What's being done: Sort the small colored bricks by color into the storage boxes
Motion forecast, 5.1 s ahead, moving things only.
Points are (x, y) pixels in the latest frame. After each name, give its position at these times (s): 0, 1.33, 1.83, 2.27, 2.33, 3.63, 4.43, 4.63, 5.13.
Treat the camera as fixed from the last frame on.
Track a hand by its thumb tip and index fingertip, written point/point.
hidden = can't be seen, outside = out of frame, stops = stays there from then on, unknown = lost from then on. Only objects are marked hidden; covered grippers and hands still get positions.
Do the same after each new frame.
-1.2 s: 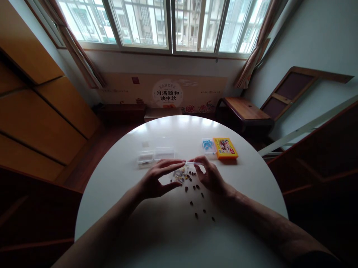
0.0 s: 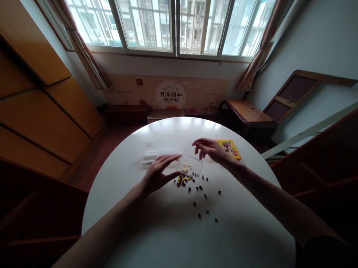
clear plastic hinged box: (190, 161) (185, 151) hidden hidden hidden (186, 148) stops
clear plastic hinged box: (212, 148) (212, 148) (212, 148) (212, 148) (212, 148) (187, 170) (183, 166) stops
left hand: (181, 173)/(181, 157) (155, 164)/(154, 161) (157, 162)/(155, 163) (159, 160)/(156, 163) (159, 160)/(156, 162) (183, 169)/(187, 162) (184, 172)/(182, 157) (184, 172)/(182, 156) (183, 173)/(182, 153)
right hand: (195, 145)/(193, 147) (186, 160)/(182, 156) unknown

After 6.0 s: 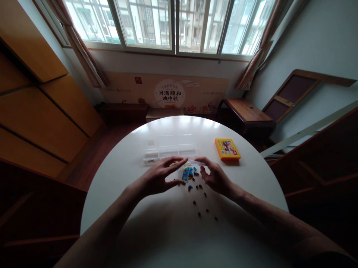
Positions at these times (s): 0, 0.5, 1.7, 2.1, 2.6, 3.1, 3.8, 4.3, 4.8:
clear plastic hinged box: (189, 168) (191, 163) (205, 149) (204, 149) (205, 146) stops
orange plastic hinged box: (227, 150) (227, 150) (227, 150) (227, 150) (227, 150) (234, 155) (183, 172) (179, 169) (180, 167)
left hand: (181, 182)/(188, 161) (182, 181)/(182, 156) (184, 185)/(187, 164) (184, 186)/(188, 165) (184, 184)/(187, 165) (185, 182)/(188, 164) (175, 167)/(182, 159) (179, 171)/(177, 151) (178, 175)/(176, 147)
right hand: (201, 168)/(194, 162) (202, 162)/(199, 159) (206, 137)/(204, 139) (204, 136)/(203, 135) (217, 151)/(217, 134) (230, 170)/(222, 144) (191, 200)/(177, 153) (181, 184)/(176, 150) (191, 175)/(181, 160)

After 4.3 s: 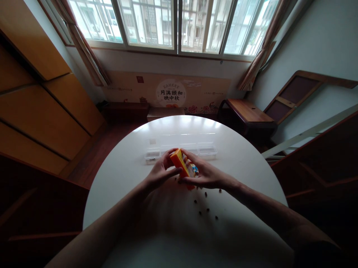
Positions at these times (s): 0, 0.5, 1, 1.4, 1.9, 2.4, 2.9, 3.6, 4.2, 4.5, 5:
orange plastic hinged box: (183, 167) (184, 165) (188, 165) (190, 167) (189, 174) (188, 172) (186, 159) (245, 154) (228, 145) (228, 147) (225, 142)
left hand: (181, 170)/(179, 150) (179, 174)/(178, 146) (178, 181)/(180, 147) (177, 186)/(186, 154) (179, 192)/(192, 164) (177, 194)/(189, 160) (167, 169)/(175, 153) (174, 158)/(175, 156) (178, 166)/(180, 165) (177, 164)/(179, 162) (176, 162)/(177, 160)
right hand: (183, 183)/(178, 149) (193, 174)/(183, 159) (200, 169)/(191, 164) (204, 169)/(196, 160) (205, 171)/(197, 162) (206, 168)/(199, 162) (206, 158)/(204, 158) (247, 138)/(242, 133) (226, 130)/(224, 125) (227, 140)/(225, 134) (228, 156)/(224, 153)

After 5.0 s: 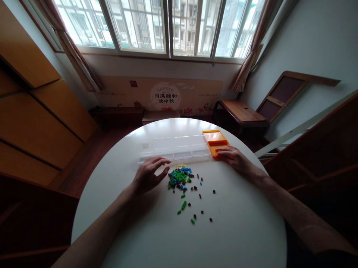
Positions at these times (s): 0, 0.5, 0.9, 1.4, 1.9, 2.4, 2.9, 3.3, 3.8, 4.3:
pile of small colored bricks: (180, 178) (180, 178) (180, 178) (180, 178) (186, 179) (182, 180) (182, 182) (179, 181) (146, 188) (117, 196)
left hand: (167, 167)/(169, 164) (160, 161)/(149, 157) (160, 160)/(151, 161) (160, 158)/(151, 159) (188, 210)/(187, 165) (183, 211)/(185, 163) (182, 206)/(184, 166) (168, 198)/(171, 169) (124, 189)/(126, 173) (113, 189)/(117, 172)
right hand: (220, 157)/(216, 155) (219, 158)/(215, 157) (215, 158)/(212, 156) (216, 156)/(213, 154) (202, 233)/(202, 181) (185, 198)/(183, 164) (186, 206)/(183, 167) (175, 205)/(177, 165) (144, 196)/(142, 178) (109, 207)/(113, 186)

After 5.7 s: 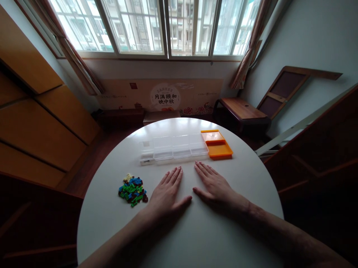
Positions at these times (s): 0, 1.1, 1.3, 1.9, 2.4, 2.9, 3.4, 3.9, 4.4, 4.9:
pile of small colored bricks: (133, 191) (133, 191) (136, 193) (176, 183) (188, 178) (178, 178) (181, 176) (184, 171) (187, 171) (187, 171)
left hand: (189, 198)/(184, 169) (139, 203)/(133, 169) (141, 205)/(138, 170) (181, 192)/(183, 169) (194, 188)/(194, 164) (177, 198)/(182, 169) (179, 184)/(179, 176) (178, 177)/(180, 174) (178, 174)/(181, 171) (179, 174)/(182, 170)
right hand: (194, 189)/(193, 166) (194, 189)/(194, 165) (194, 189)/(194, 165) (195, 189)/(195, 165) (197, 187)/(194, 167) (185, 193)/(179, 169) (187, 183)/(183, 176) (190, 178)/(185, 171) (197, 173)/(194, 169) (194, 172)/(193, 172)

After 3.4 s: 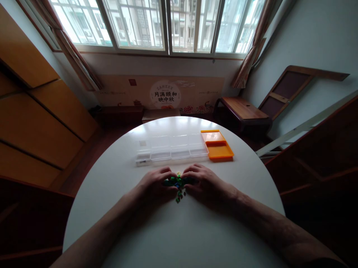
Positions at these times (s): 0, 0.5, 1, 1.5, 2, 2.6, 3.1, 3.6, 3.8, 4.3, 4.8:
pile of small colored bricks: (178, 183) (181, 179) (184, 179) stops
small green brick: hidden hidden hidden hidden hidden hidden hidden (211, 149) (217, 146) (222, 149) (222, 149)
left hand: (176, 189)/(176, 180) (175, 181)/(177, 178) (175, 179)/(178, 175) (176, 179)/(179, 174) (175, 178)/(178, 176) (179, 185)/(181, 182) (183, 186)/(182, 183) (181, 184)/(183, 180) (182, 184)/(185, 183) (180, 182)/(182, 181) (182, 184)/(181, 181)
right hand: (185, 189)/(180, 180) (188, 183)/(182, 175) (196, 177)/(193, 173) (192, 176)/(191, 176) (189, 178)/(188, 176) (186, 187)/(186, 181) (185, 185)/(186, 181) (211, 150)/(211, 150) (217, 146)/(217, 146) (202, 162)/(200, 164) (192, 179)/(190, 178)

